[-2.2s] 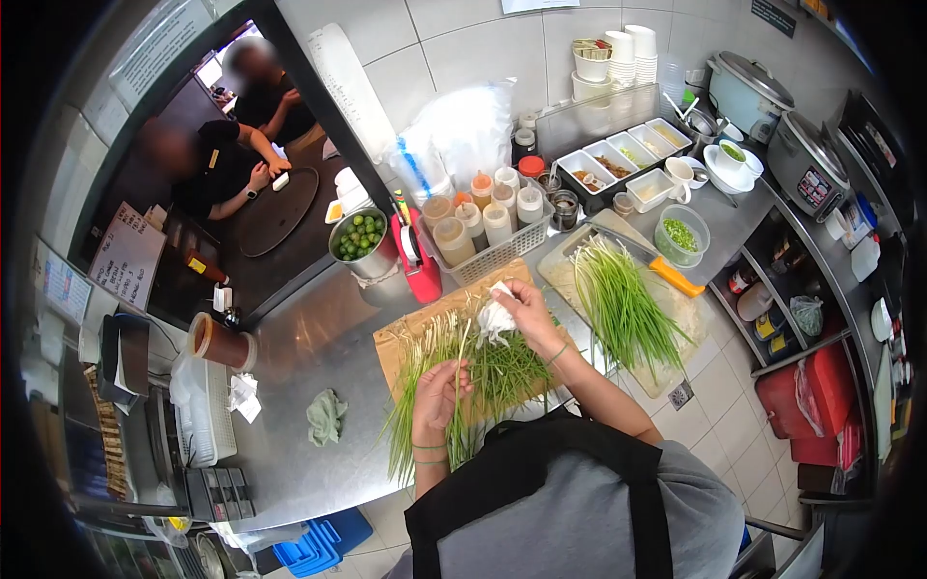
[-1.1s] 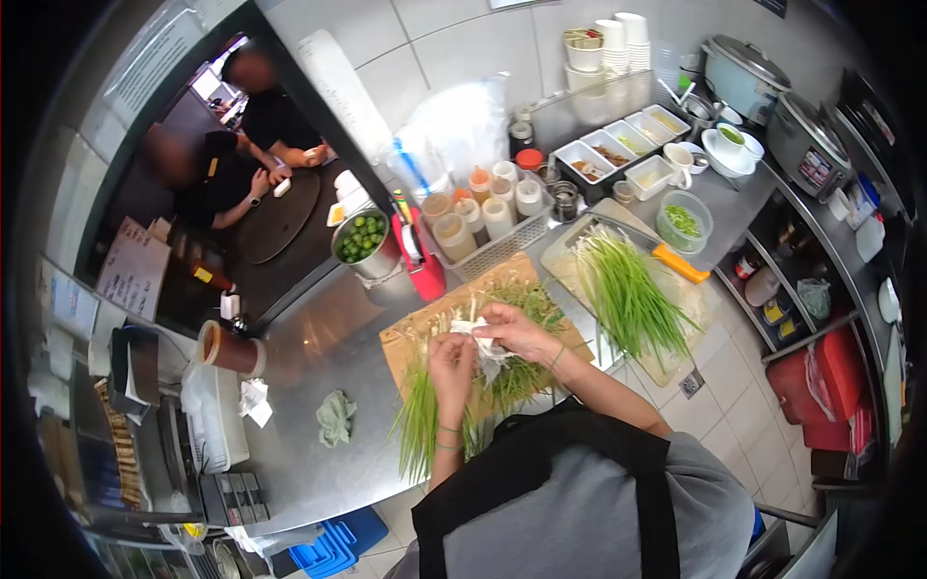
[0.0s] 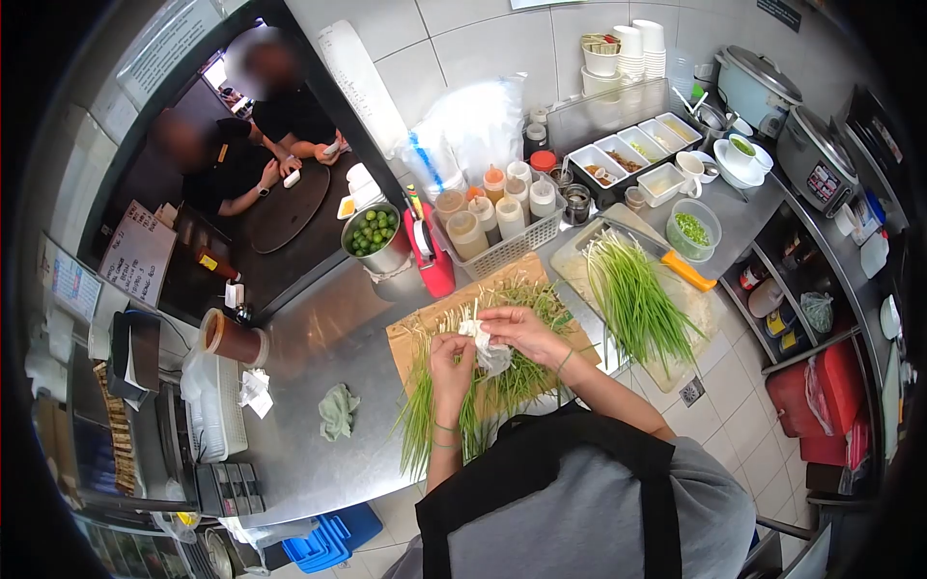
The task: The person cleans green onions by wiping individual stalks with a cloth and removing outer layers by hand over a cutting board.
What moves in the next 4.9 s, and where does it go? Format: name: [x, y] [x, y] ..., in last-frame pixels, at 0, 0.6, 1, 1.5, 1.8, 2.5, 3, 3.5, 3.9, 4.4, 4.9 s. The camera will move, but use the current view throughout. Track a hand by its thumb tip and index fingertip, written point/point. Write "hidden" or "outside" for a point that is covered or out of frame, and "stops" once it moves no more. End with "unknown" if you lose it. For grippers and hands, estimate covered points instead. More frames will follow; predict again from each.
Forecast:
white wiping cloth: [488, 349] [506, 310] [495, 331] [501, 300] [503, 313] [505, 305] [506, 310] [492, 319] [503, 314] [502, 319] [495, 324]
green onion stalk: [472, 339] [480, 353] [474, 346] [472, 350] [474, 348] [464, 354] [450, 353] [471, 336] [468, 344] [487, 321] [487, 307]
left hand: [470, 343]/[469, 344] [480, 361]/[483, 361] [470, 350]/[471, 349] [472, 355]/[471, 354] [472, 353]/[469, 352] [464, 364]/[466, 362] [450, 354]/[452, 345] [492, 332]/[490, 329] [479, 337]/[477, 331] [478, 317]/[490, 312] [484, 295]/[497, 286]
right hand: [487, 324]/[479, 320] [509, 285]/[509, 281] [483, 313]/[479, 308] [493, 295]/[499, 294] [485, 314]/[489, 309] [496, 307]/[498, 304] [504, 327]/[504, 325] [502, 324]/[495, 305] [525, 296]/[521, 289] [511, 314]/[514, 301] [490, 325]/[491, 320]

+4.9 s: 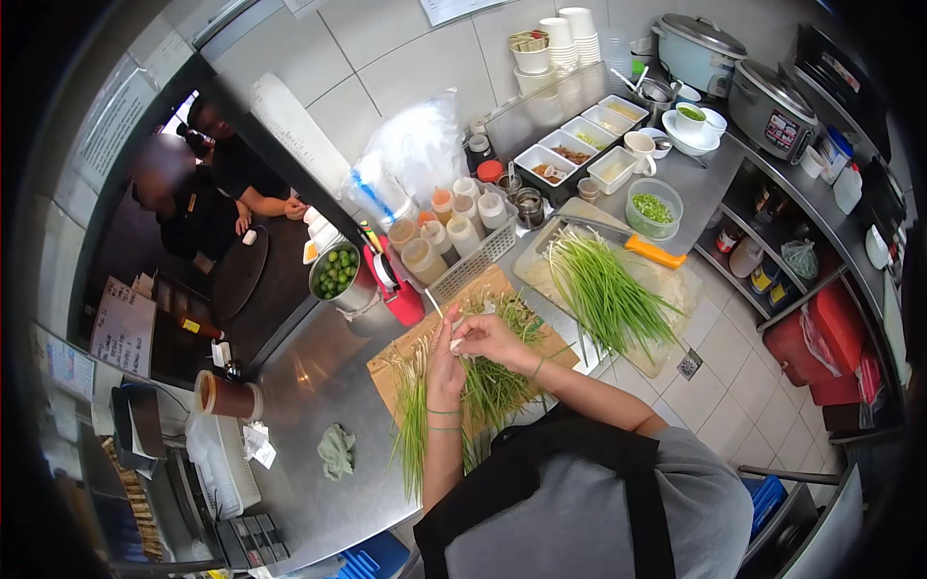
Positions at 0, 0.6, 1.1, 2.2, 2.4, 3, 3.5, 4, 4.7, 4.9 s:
white wiping cloth: [461, 346] [466, 359] [478, 335] [471, 329] [470, 337] [475, 322] [468, 362] [476, 340] [468, 324] [467, 336]
green onion stalk: [450, 330] [389, 352] [364, 366] hidden hidden hidden hidden hidden hidden hidden
green onion stalk: hidden hidden hidden hidden hidden [405, 401] [449, 356] [456, 373] [436, 425] [413, 429]
left hand: [445, 320]/[458, 308] [335, 345]/[345, 331] [309, 364]/[314, 353] [484, 337]/[468, 318] [466, 361]/[458, 348] [403, 400]/[399, 400] [447, 363]/[444, 359] [453, 379]/[450, 376] [434, 432]/[431, 428] [416, 437]/[412, 428]
right hand: [456, 347]/[456, 342] [468, 363]/[469, 354] [477, 336]/[477, 329] [481, 322]/[477, 316] [474, 326]/[470, 321] [485, 326]/[480, 318] [463, 351]/[465, 341] [469, 328]/[472, 314] [456, 313]/[458, 304] [457, 324]/[454, 317]

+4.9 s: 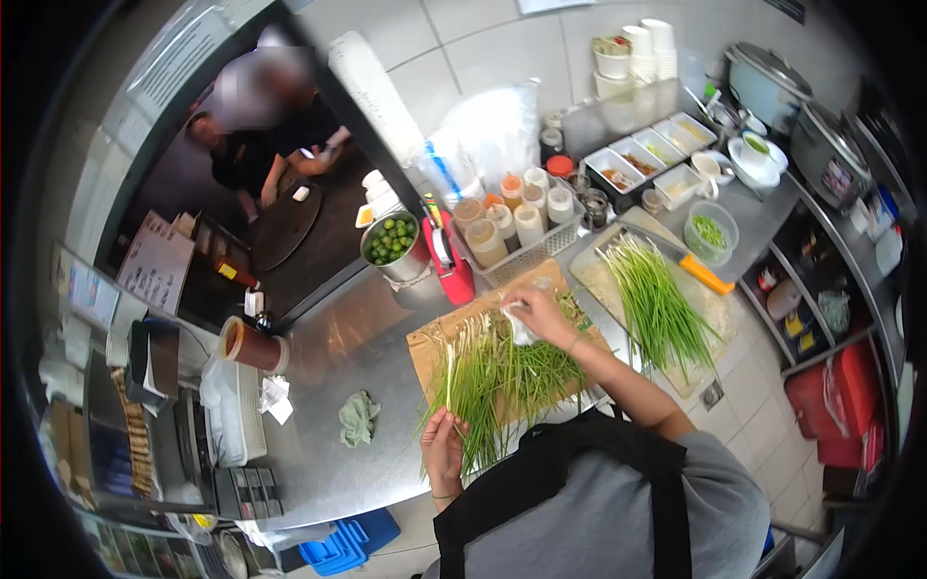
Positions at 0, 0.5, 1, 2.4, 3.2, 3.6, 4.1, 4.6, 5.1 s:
white wiping cloth: [520, 324] [517, 320] [524, 324] [522, 328] [548, 310] [564, 304] [525, 324] stops
green onion stalk: [448, 408] [469, 367] [503, 341] [447, 335] [637, 297] hidden hidden hidden hidden
left hand: [449, 417]/[447, 407] [467, 371]/[473, 361] [499, 335]/[510, 335] [397, 332]/[398, 326] [632, 273]/[634, 274] [565, 311]/[556, 287] [453, 376]/[450, 375] [438, 365]/[437, 363] [432, 375]/[437, 374]
right hand: [512, 311]/[511, 303] [515, 322]/[524, 315] [523, 308]/[525, 307] [520, 346]/[521, 344] [528, 345]/[534, 339] [541, 326]/[545, 320] [528, 316]/[534, 312] [536, 307]/[542, 306] [532, 316]/[534, 302]

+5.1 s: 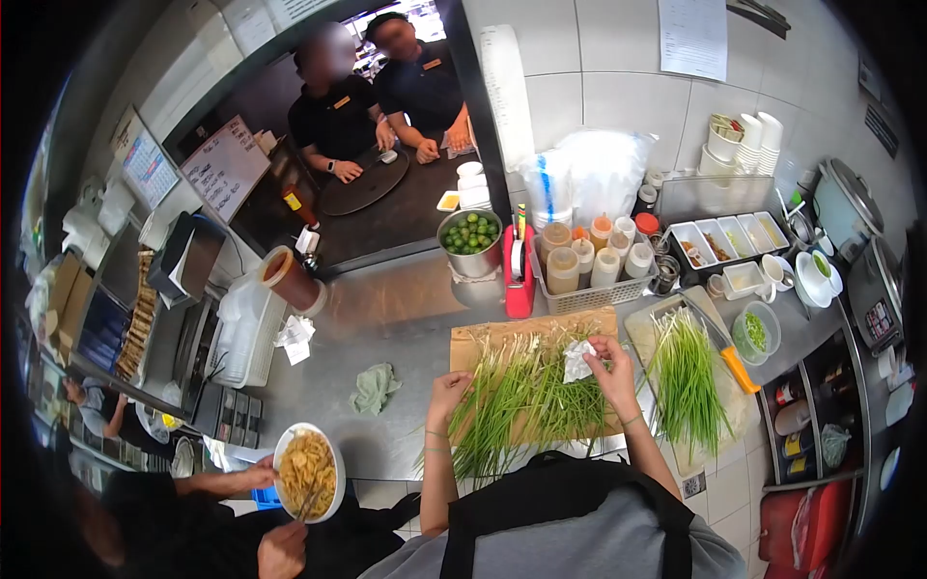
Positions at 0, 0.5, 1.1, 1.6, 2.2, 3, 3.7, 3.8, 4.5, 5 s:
white wiping cloth: [578, 359] [580, 366] [576, 360] [597, 347] [605, 353] [589, 353] [593, 377] [597, 372] [567, 369] [571, 362]
green onion stalk: [472, 378] [483, 378] [500, 379] [553, 373] [542, 371] [509, 405] [521, 383] [510, 385] [552, 359] [559, 373]
left hand: [468, 375]/[472, 375] [485, 375]/[489, 382] [497, 379]/[499, 386] [558, 375]/[555, 382] [543, 370]/[547, 376] [504, 405]/[510, 408] [530, 391]/[529, 387] [521, 393]/[520, 388] [565, 370]/[563, 364] [562, 386]/[560, 381]
right hand: [587, 354]/[593, 342] [592, 354]/[597, 355] [589, 352]/[594, 354] [575, 368]/[574, 356] [583, 360]/[585, 357] [605, 329]/[602, 332] [584, 357]/[589, 359] [588, 356]/[593, 356] [578, 364]/[580, 360] [592, 353]/[594, 350]

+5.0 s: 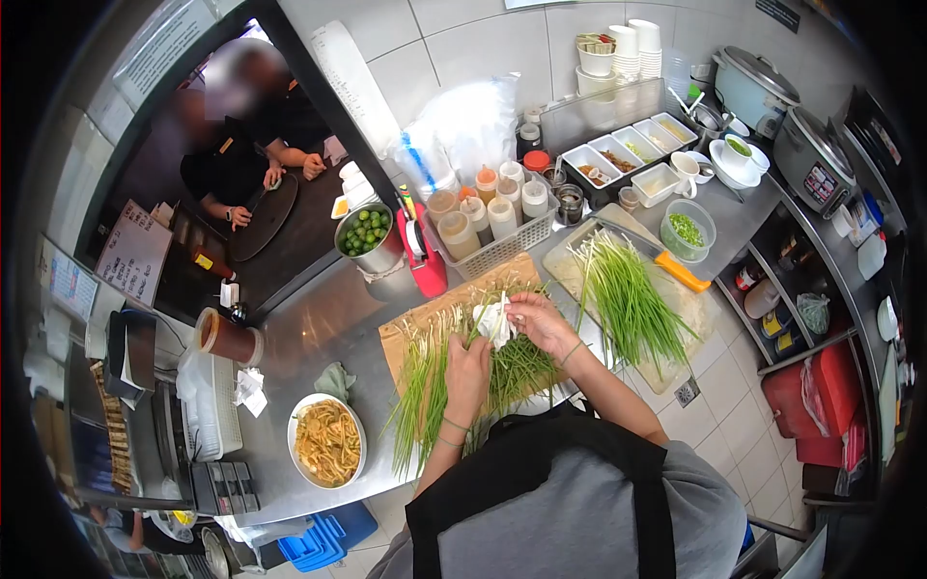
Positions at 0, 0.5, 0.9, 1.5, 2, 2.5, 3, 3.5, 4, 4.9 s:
white wiping cloth: [492, 321] [491, 331] [495, 338] [499, 327] [515, 311] [507, 336] [507, 337] [499, 335] [500, 317] [494, 328]
green onion stalk: [482, 336] [469, 333] [469, 331] [478, 345] [461, 352] [480, 333] [488, 336] [486, 340] [471, 350] [457, 331]
left hand: [489, 348]/[486, 344] [485, 343]/[484, 340] [469, 333]/[477, 331] [476, 349]/[486, 350] [460, 359]/[460, 357] [480, 335]/[473, 333] [489, 343]/[486, 340] [484, 347]/[483, 344] [470, 355]/[478, 353] [453, 334]/[467, 331]
right hand: [510, 305]/[512, 301] [496, 314]/[495, 312] [496, 310]/[489, 309] [500, 310]/[501, 310] [508, 308]/[513, 309] [496, 312]/[492, 312] [499, 309]/[496, 310] [494, 311]/[491, 312] [499, 305]/[504, 303] [494, 318]/[496, 311]

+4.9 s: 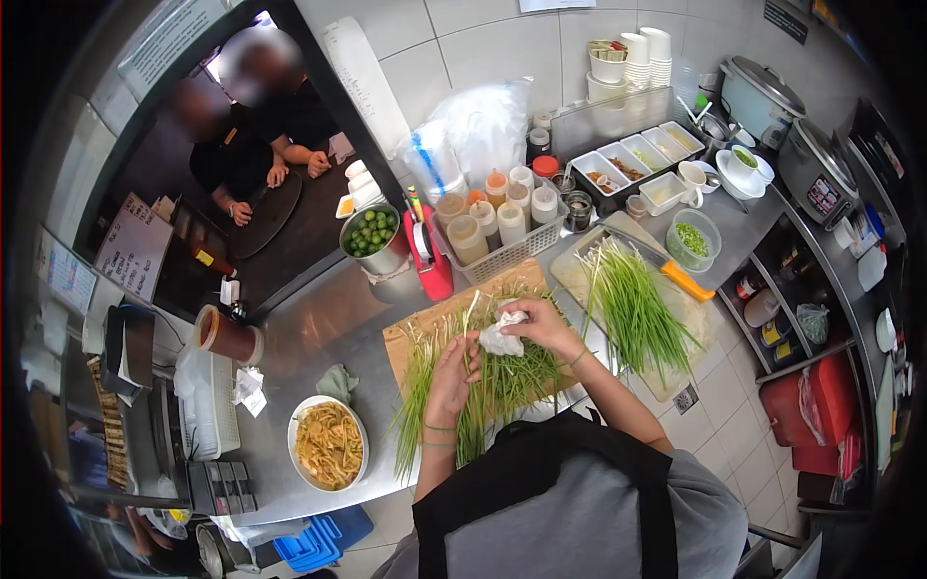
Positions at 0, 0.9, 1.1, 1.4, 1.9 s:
white wiping cloth: [503, 334] [486, 341] [511, 356] [479, 324] [485, 336]
green onion stalk: [466, 337] [428, 316] [387, 319] [430, 313] [456, 310]
left hand: [462, 340]/[476, 337] [403, 305]/[405, 293] [349, 310]/[353, 299] [411, 303]/[417, 293] [436, 291]/[446, 285]
right hand: [504, 324]/[505, 317] [489, 349]/[492, 340] [509, 358]/[512, 350] [480, 315]/[483, 311] [471, 322]/[476, 316]

